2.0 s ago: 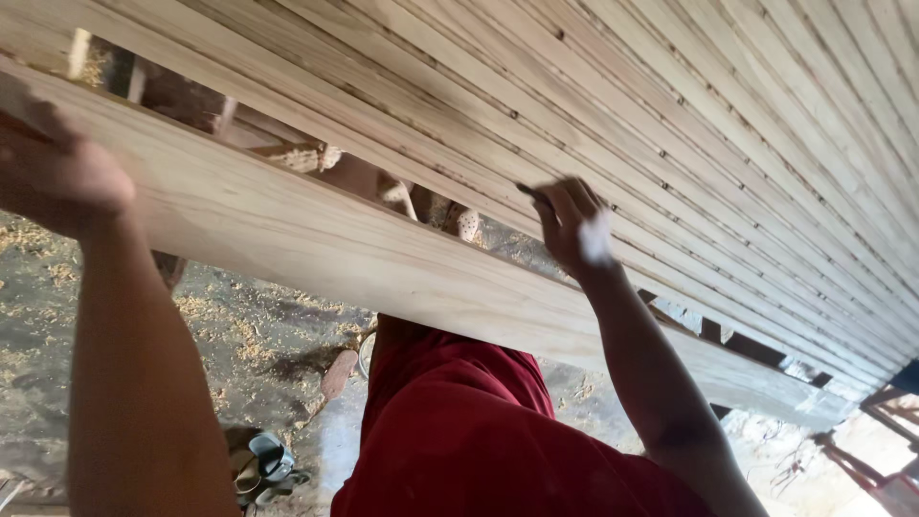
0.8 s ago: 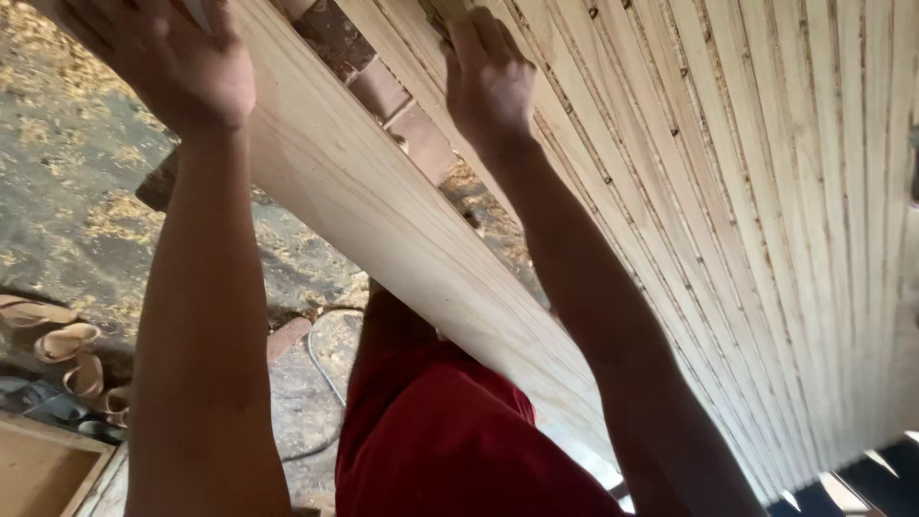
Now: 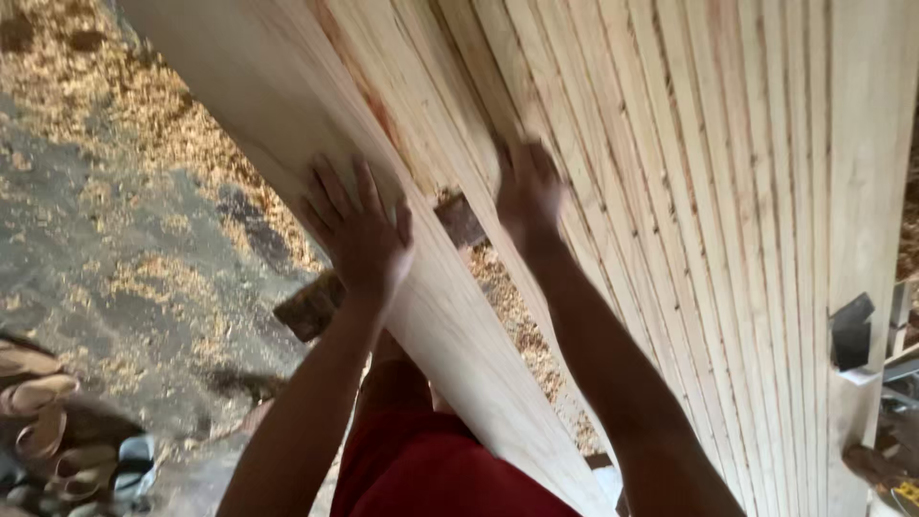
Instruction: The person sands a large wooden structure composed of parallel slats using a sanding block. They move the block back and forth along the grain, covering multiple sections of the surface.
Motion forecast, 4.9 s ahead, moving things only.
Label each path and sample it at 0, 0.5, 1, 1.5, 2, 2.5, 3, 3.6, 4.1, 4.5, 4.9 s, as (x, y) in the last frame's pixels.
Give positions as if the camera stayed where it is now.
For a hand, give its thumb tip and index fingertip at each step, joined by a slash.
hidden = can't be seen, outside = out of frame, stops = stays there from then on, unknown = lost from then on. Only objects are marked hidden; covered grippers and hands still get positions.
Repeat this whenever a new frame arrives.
small dark sanding block: (503, 145) (506, 150) (510, 155) (513, 159) (633, 383) (664, 434) (660, 460) (672, 474) (665, 465) (668, 477) (684, 509)
left hand: (402, 194)/(350, 153) (403, 200)/(356, 153) (409, 197)/(359, 156) (417, 204)/(373, 157) (470, 237)/(440, 200) (644, 443)/(677, 435) (654, 465)/(661, 457) (669, 475)/(677, 474) (660, 465)/(672, 465) (666, 477)/(673, 475) (683, 509)/(682, 506)
right hand: (501, 141)/(503, 118) outside outside (517, 180)/(512, 160) (634, 378)/(632, 374) (653, 438)/(655, 435) outside outside outside outside outside

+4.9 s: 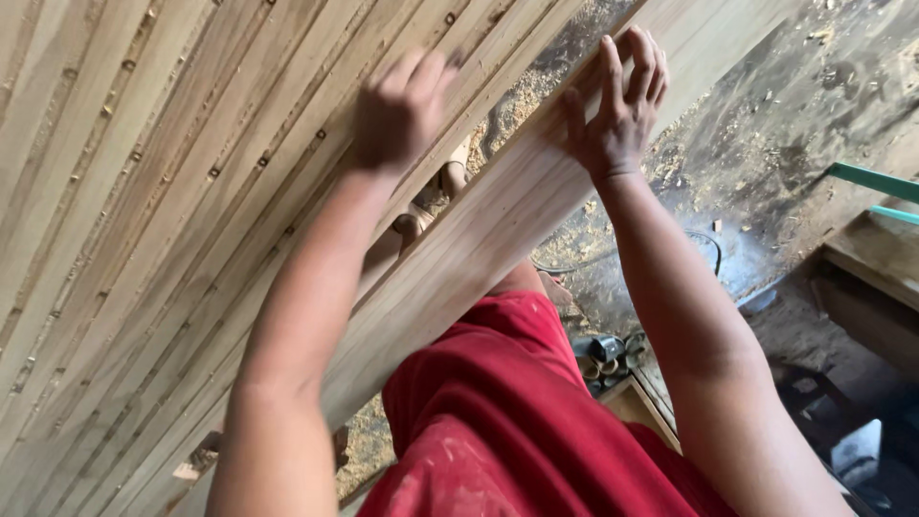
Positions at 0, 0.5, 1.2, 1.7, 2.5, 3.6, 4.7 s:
small dark sanding block: (454, 60) (498, 25) (515, 11) outside outside outside outside
left hand: (452, 69)/(444, 72) (496, 47)/(484, 41) (527, 8)/outside outside outside outside outside
right hand: (566, 92)/(604, 45) (568, 105)/(609, 51) (650, 28)/outside (679, 4)/outside (674, 20)/outside outside outside

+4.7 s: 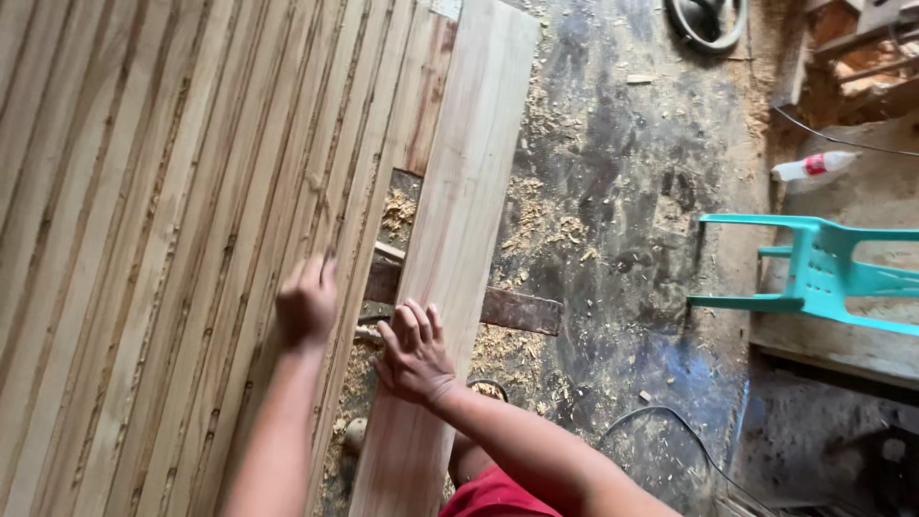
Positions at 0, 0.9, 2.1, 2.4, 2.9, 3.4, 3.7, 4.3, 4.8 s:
small dark sanding block: (330, 256) (374, 99) (356, 162) (393, 23) (344, 178) (288, 358) (288, 336) (312, 280) (318, 341)
left hand: (330, 257)/(326, 255) (370, 97)/(370, 99) (359, 169)/(352, 172) (392, 25)/(386, 28) (378, 91)/(373, 79) (293, 364)/(285, 368) (290, 340)/(283, 345) (311, 270)/(310, 273) (359, 113)/(360, 103)
right hand: (375, 358)/(383, 319) (375, 358)/(380, 322) (378, 357)/(382, 322) (398, 365)/(379, 320) (406, 179)/(406, 151) (403, 192)/(402, 177) (401, 194)/(402, 181) (405, 197)/(411, 181) (405, 188)/(408, 172)

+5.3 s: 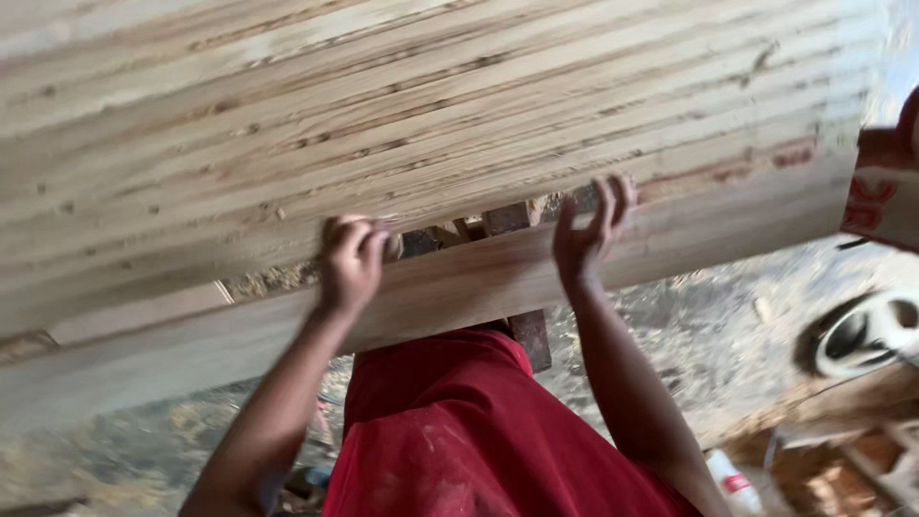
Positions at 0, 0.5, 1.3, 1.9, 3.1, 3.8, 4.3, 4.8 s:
small dark sanding block: (388, 234) (425, 214) (401, 184) (322, 203) (214, 243) (160, 257) (96, 278) (45, 307)
left hand: (384, 228)/(375, 234) (367, 251)/(384, 250) (180, 318)/(140, 317) (168, 325)/(146, 315) (172, 321)/(158, 317) (174, 317)/(144, 316) (131, 345)/(66, 355) outside
right hand: (562, 196)/(583, 182) (438, 217)/(436, 202) (398, 175)/(397, 178) (326, 198)/(314, 200) (211, 233)/(194, 237) (172, 259)/(148, 253) (97, 274)/(84, 274) (39, 297)/(24, 300)

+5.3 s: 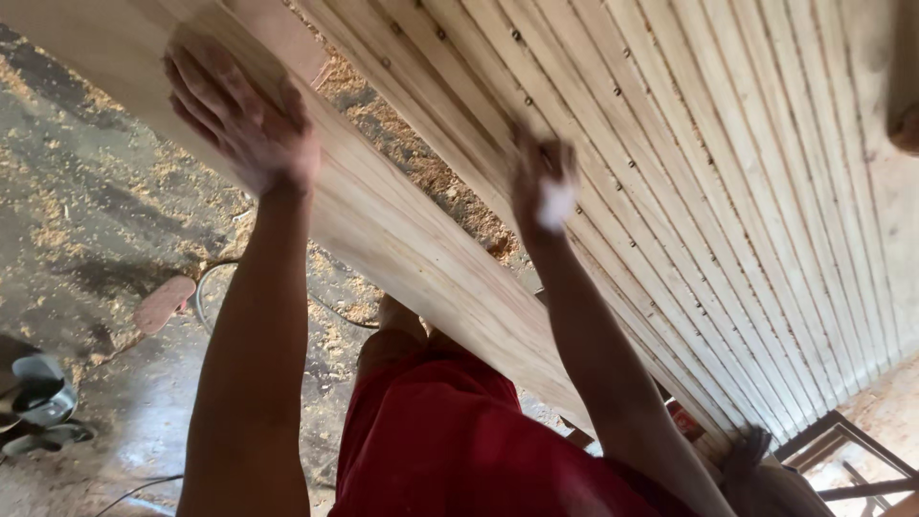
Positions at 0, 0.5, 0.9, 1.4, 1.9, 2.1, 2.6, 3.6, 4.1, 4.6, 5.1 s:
small dark sanding block: (518, 132) outside outside outside outside outside outside outside outside outside outside
left hand: (277, 74)/(203, 37) (283, 74)/(204, 37) (289, 89)/(211, 36) outside outside outside outside outside outside outside outside
right hand: (519, 132)/(515, 125) (428, 13)/outside outside outside outside outside outside outside outside outside outside

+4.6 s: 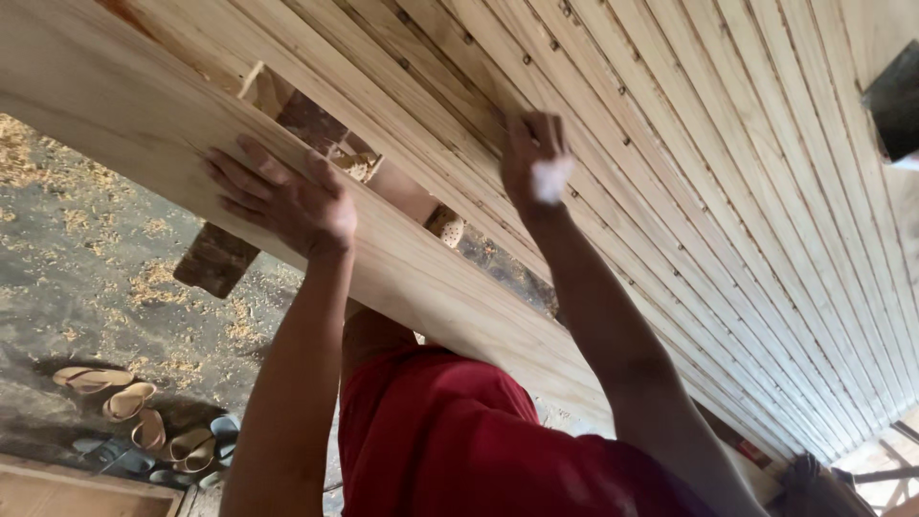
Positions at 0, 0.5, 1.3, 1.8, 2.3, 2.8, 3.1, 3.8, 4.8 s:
small dark sanding block: (508, 122) (503, 116) outside (583, 203) (567, 392) (548, 459) (553, 426) (540, 393) (610, 472)
left hand: (306, 150)/(237, 135) (312, 153)/(234, 142) (318, 159)/(255, 132) (313, 161)/(248, 128) (333, 174)/(260, 130) (406, 281)/(396, 233) (434, 337)/(451, 300) (426, 334)/(432, 304) (587, 403)/(619, 388)
right hand: (513, 123)/(509, 112) (508, 122)/(502, 106) outside (577, 204)/(579, 194) (566, 398)/(565, 392) (550, 463)/(544, 456) (554, 434)/(550, 428) (543, 400)/(541, 391) (609, 475)/(607, 469)

